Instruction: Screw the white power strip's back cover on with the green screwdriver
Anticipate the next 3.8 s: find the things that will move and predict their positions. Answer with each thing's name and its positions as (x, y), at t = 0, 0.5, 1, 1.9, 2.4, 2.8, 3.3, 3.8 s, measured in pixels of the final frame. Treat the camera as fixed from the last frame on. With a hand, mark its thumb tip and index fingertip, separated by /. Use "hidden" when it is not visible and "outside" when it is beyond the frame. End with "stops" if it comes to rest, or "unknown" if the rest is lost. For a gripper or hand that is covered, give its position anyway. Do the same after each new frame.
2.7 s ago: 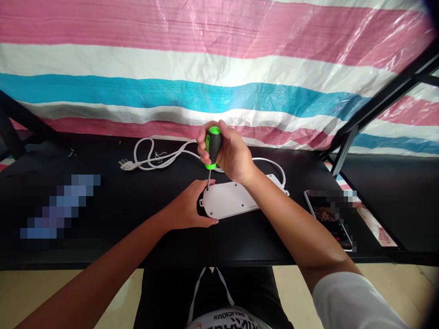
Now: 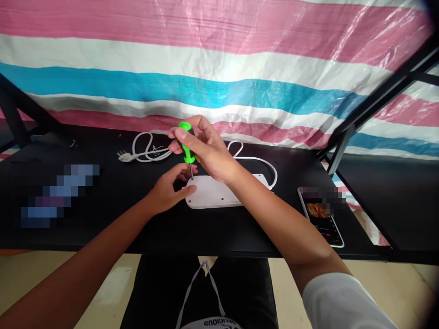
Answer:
green and black screwdriver: (188, 152) (185, 148) (184, 146) (180, 143) (183, 145) (187, 148) stops
left hand: (196, 187)/(194, 171) (192, 151)/(181, 149) (201, 155)/(183, 158) (187, 158)/(186, 147) (190, 160)/(189, 143) (192, 161)/(195, 150) unknown
right hand: (172, 128)/(183, 130) (157, 132)/(182, 132) (164, 137)/(157, 132) (175, 131)/(154, 126) (170, 130)/(155, 135) (173, 130)/(165, 127) (169, 130)/(171, 132) (173, 131)/(168, 127)

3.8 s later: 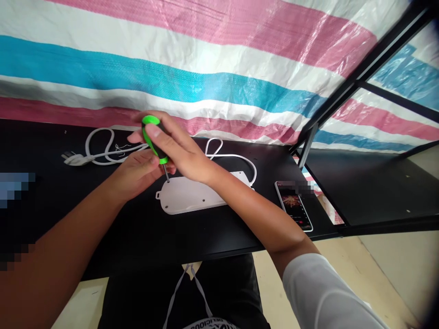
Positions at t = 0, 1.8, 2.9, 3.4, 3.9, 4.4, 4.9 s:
green and black screwdriver: (159, 149) (155, 152) (154, 154) (155, 150) (153, 152) (151, 152) (136, 171)
right hand: (138, 129)/(131, 123) (130, 128)/(139, 132) (131, 148)/(146, 140) (124, 140)/(149, 136) (121, 140)/(157, 135) (97, 118)/(141, 137) (72, 152)/(127, 158)

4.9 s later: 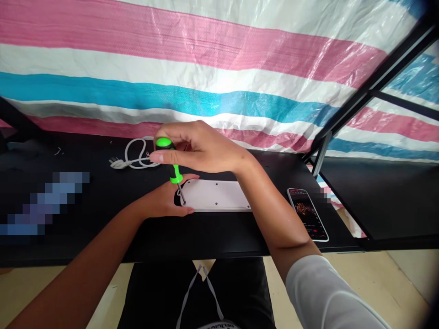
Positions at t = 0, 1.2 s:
right hand: (142, 156)/(168, 161) (144, 167)/(169, 180)

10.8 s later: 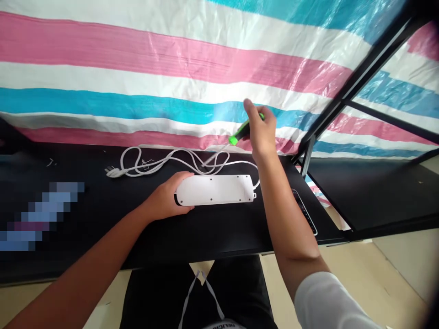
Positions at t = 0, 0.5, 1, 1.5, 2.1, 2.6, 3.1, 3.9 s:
green and black screwdriver: (239, 134) (252, 168) (240, 173) (242, 182) stops
white power strip: (215, 189) (212, 169) (201, 166) (199, 165) (200, 165) (202, 160) (197, 162) (199, 161)
left hand: (190, 205)/(194, 175) (192, 179)/(191, 155) (183, 176)/(179, 151) (182, 176)/(178, 150) (183, 176)/(179, 152) (179, 166)/(179, 158) (165, 154)/(179, 167) (167, 156)/(180, 168)
right hand: (247, 96)/(245, 115) (256, 149)/(257, 154) (242, 159)/(243, 165) (235, 156)/(237, 164) (238, 155)/(238, 162) (243, 146)/(242, 152) (229, 150)/(229, 153) (223, 156)/(230, 157)

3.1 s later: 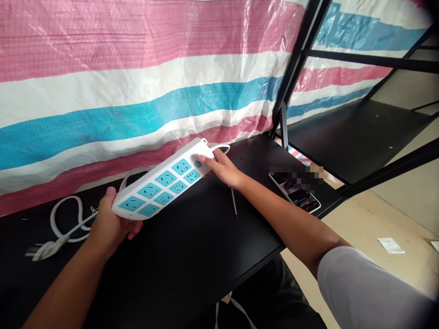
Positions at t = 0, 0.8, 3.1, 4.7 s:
white power strip: (165, 183) (167, 181) (180, 188) (182, 212)
left hand: (116, 190)/(145, 197) (120, 191)/(148, 198) (164, 223)/(151, 191) unknown
right hand: (198, 155)/(201, 157) (194, 165)/(205, 160) (207, 183)/(198, 161) (212, 180)/(216, 184)

